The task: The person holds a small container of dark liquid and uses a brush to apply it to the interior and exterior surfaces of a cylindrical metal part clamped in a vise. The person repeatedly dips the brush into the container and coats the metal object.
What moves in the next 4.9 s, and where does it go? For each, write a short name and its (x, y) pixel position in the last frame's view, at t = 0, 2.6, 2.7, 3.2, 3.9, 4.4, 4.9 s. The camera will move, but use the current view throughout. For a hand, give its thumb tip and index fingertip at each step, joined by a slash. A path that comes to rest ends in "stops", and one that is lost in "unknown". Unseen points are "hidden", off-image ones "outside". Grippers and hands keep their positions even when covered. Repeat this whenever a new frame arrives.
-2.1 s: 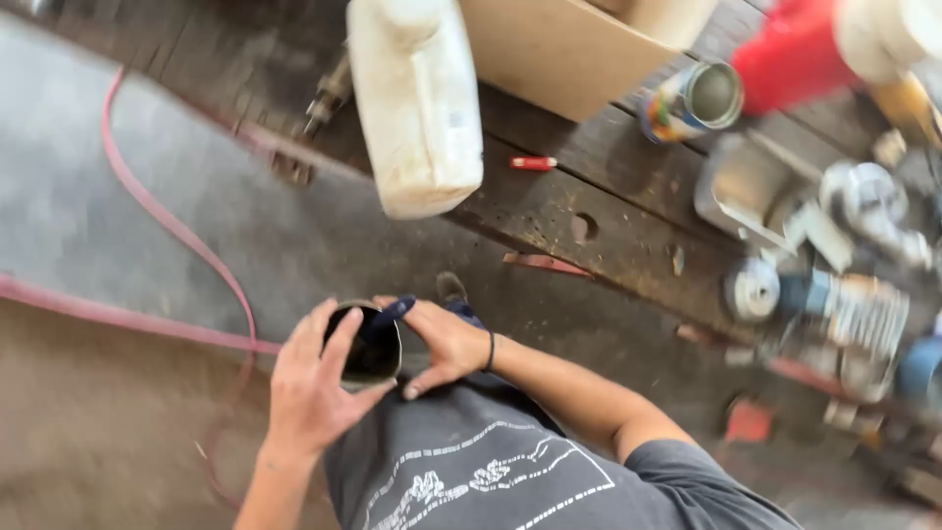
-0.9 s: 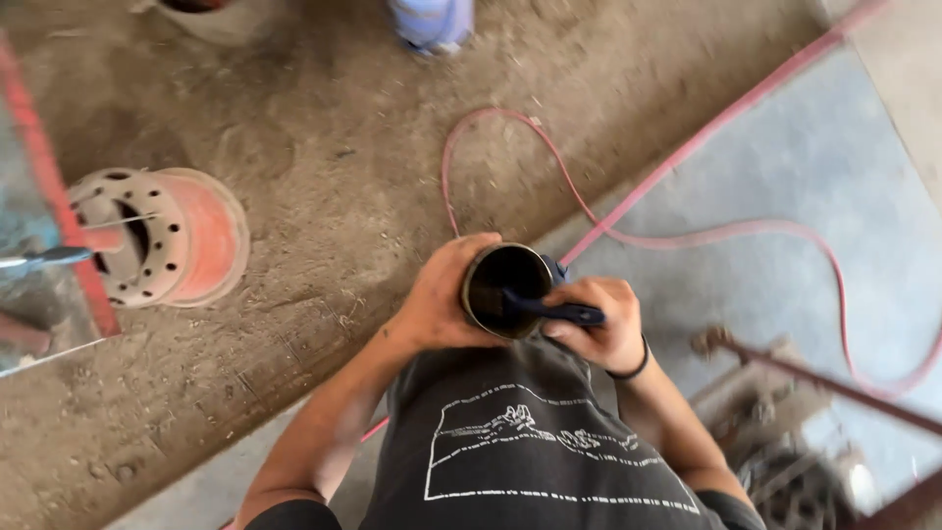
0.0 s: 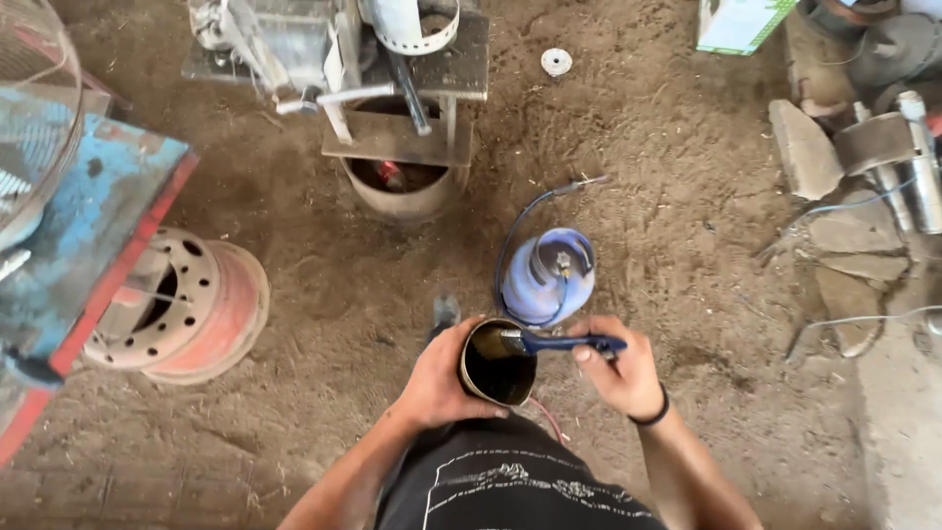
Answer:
small metal can of dark liquid: (497, 364) (424, 114) (424, 113) (422, 110) (427, 118) stops
blue-handled paintbrush: (552, 343) outside outside outside outside outside outside
left hand: (506, 419)/(482, 315) (462, 129)/(385, 108) (463, 129)/(385, 107) (460, 121)/(384, 106) (465, 131)/(385, 115) stops

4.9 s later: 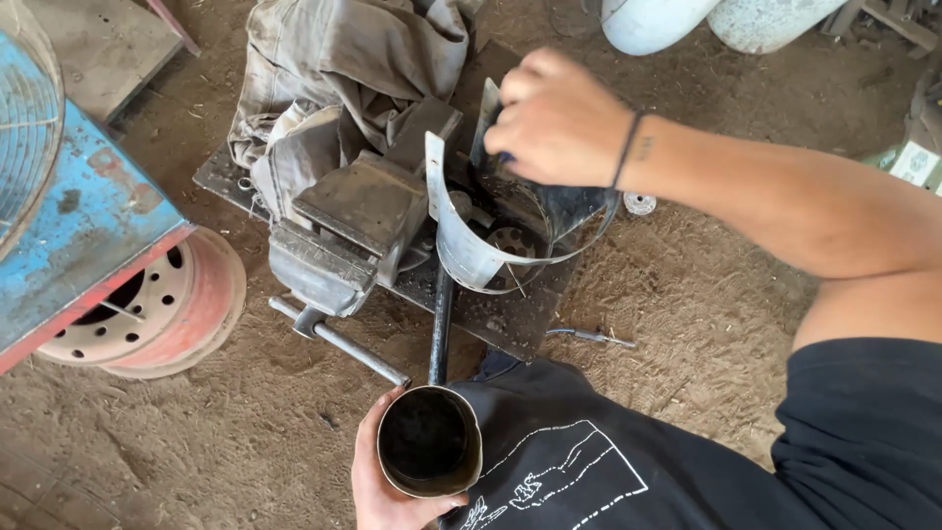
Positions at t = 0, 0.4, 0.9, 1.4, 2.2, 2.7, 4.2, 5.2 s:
right hand: (500, 158)/(504, 153) (488, 171)/(485, 170) (481, 178)/(477, 178) (479, 163)/(473, 171) (480, 170)/(487, 177) (491, 171)/(489, 176) (523, 174)/(541, 162) (543, 115)/(579, 126)

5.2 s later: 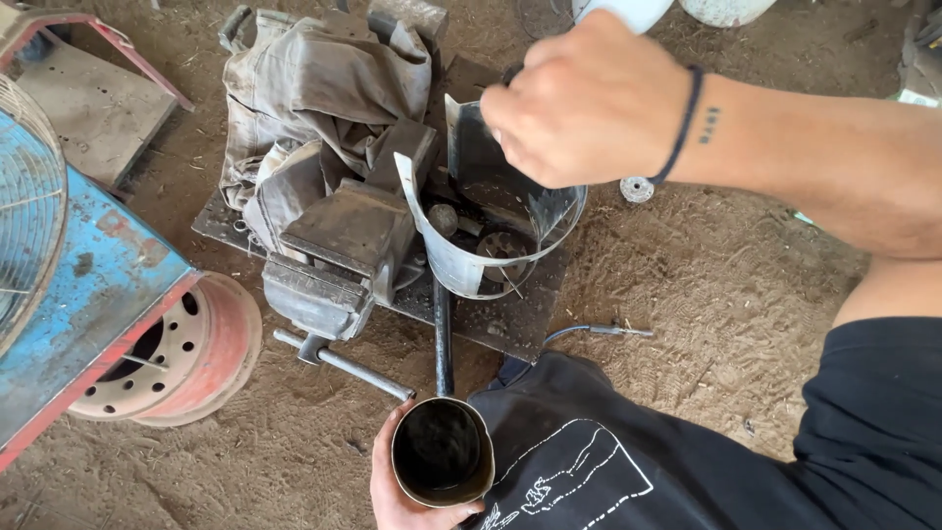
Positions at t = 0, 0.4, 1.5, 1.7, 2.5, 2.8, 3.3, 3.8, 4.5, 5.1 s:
small metal can of dark liquid: (442, 452) (440, 453) (434, 446) (433, 448) (435, 450) (433, 453) (437, 462) (432, 469) (442, 460) (441, 465)
blue-handled paintbrush: hidden hidden (555, 175) (554, 178) (551, 186) (547, 203) (527, 226) (523, 226) (510, 249) (510, 252)
left hand: (482, 509)/(394, 411) (479, 513)/(396, 410) (472, 506)/(388, 407) (471, 507)/(388, 406) (473, 510)/(390, 408) (472, 511)/(387, 414) (475, 519)/(388, 426) (473, 524)/(381, 436) (482, 517)/(392, 424) (483, 519)/(393, 429)
right hand: (502, 119)/(538, 125) (519, 97)/(558, 98) (511, 121)/(553, 128) (493, 101)/(531, 110) (510, 120)/(552, 132) (504, 156)/(542, 161) (496, 206)/(497, 207) (488, 211)/(499, 203) (488, 246)/(500, 235) (489, 248)/(495, 238)

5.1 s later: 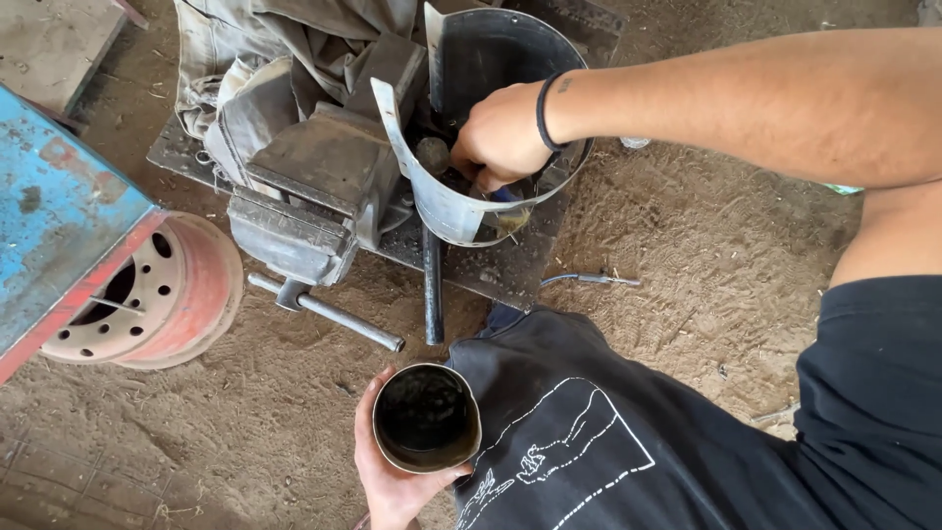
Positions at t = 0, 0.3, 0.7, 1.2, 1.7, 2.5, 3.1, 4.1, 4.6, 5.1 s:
small metal can of dark liquid: (425, 418) (426, 416) (432, 411) (488, 383) (601, 264) (551, 297) (569, 297) (626, 277) (614, 274) (619, 281)
blue-handled paintbrush: (502, 197) (448, 129) (443, 131) (618, 81) (637, 212) outside (438, 130) (433, 124) (409, 95) (397, 69)
left hand: (468, 471)/(375, 382) (467, 472)/(375, 380) (470, 472)/(380, 372) (538, 435)/(434, 347) (658, 276)/(545, 264) (610, 316)/(501, 293) (627, 296)/(518, 319) (678, 261)/(582, 308) (668, 264)/(571, 306) (673, 268)/(576, 309)
right hand: (479, 191)/(485, 180) (437, 114)/(434, 119) (443, 134)/(438, 134) (676, 89)/(643, 90) (660, 205)/(651, 203) outside (445, 161)/(443, 118) (429, 127)/(423, 71) (417, 104)/(399, 108) (398, 80)/(390, 87)

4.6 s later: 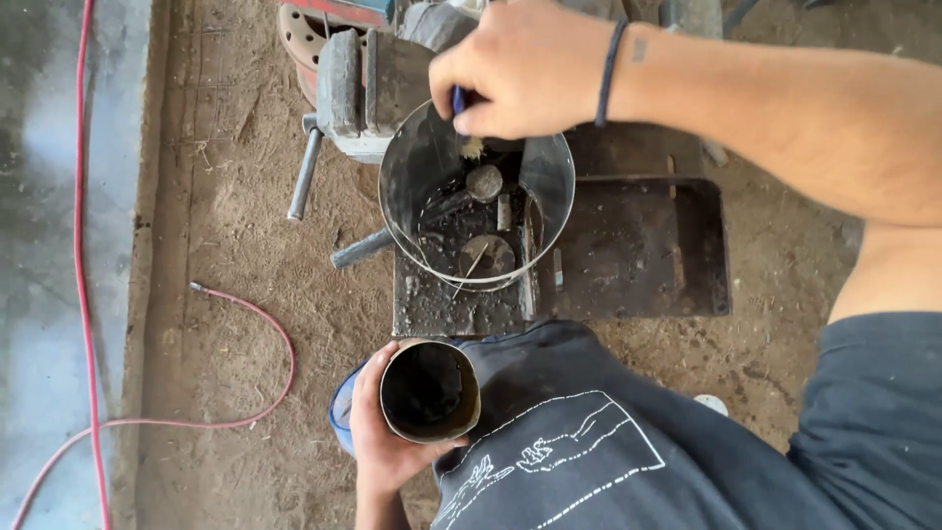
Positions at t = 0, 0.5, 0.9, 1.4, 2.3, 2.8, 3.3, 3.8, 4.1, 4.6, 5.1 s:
small metal can of dark liquid: (430, 392) (429, 402) (431, 404) (433, 401) (450, 392) (446, 389) (442, 386) (420, 382) (435, 380) (505, 443) (528, 444)
blue-handled paintbrush: (464, 115) (461, 88) (459, 147) (451, 142) (454, 157) (426, 160) (416, 175) (391, 199) (395, 187) (411, 221) (414, 200)
left hand: (462, 445)/(381, 359) (465, 454)/(384, 367) (468, 454)/(387, 367) (469, 454)/(389, 366) (484, 443)/(411, 353) (479, 442)/(406, 351) (474, 438)/(402, 349) (449, 437)/(384, 341) (467, 435)/(396, 340) (567, 479)/(446, 432) (592, 477)/(465, 437)
right hand: (456, 124)/(451, 114) (447, 91)/(449, 91) (461, 155)/(465, 138) (448, 154)/(453, 129) (459, 157)/(475, 138) (435, 177)/(455, 159) (429, 220)/(441, 188) (417, 224)/(424, 202) (405, 215)/(406, 190) (398, 230)/(419, 203) (429, 192)/(424, 184)

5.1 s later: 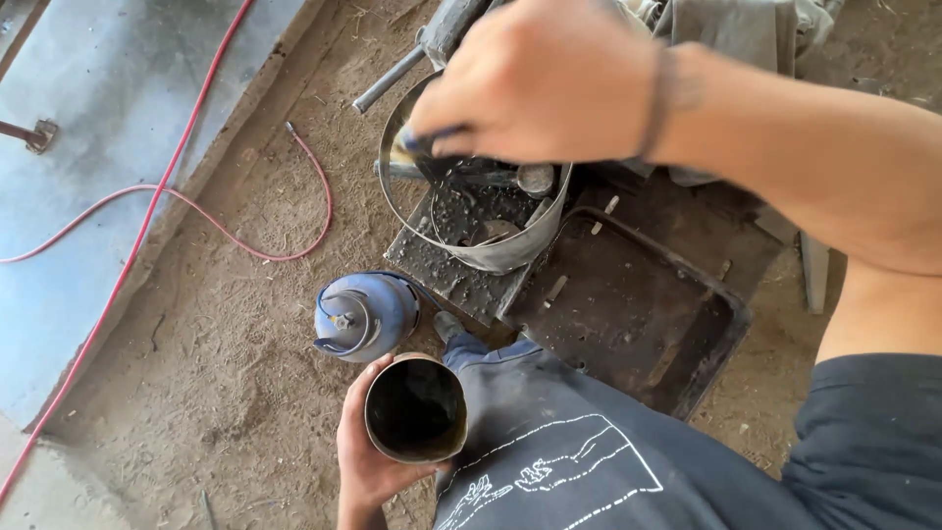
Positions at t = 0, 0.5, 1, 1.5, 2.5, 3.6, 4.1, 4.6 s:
small metal can of dark liquid: (415, 409) (421, 398) (416, 406) (415, 381) (339, 344) (324, 315) (331, 328) (322, 345)
blue-handled paintbrush: (422, 143) (466, 137) (458, 184) (474, 184) (563, 168) (515, 169) (466, 162) (503, 165)
left hand: (445, 470)/(371, 369) (445, 460)/(385, 353) (442, 465)/(379, 360) (436, 443)/(381, 338) (345, 400)/(318, 297) (323, 368)/(310, 268) (331, 384)/(317, 280) (325, 399)/(303, 299)
right hand: (438, 144)/(440, 135) (482, 152)/(489, 149) (496, 189)/(494, 189) (506, 188)/(508, 185) (584, 164)/(603, 172) (507, 195)/(546, 198) (492, 143)/(508, 179) (504, 179)/(547, 193)

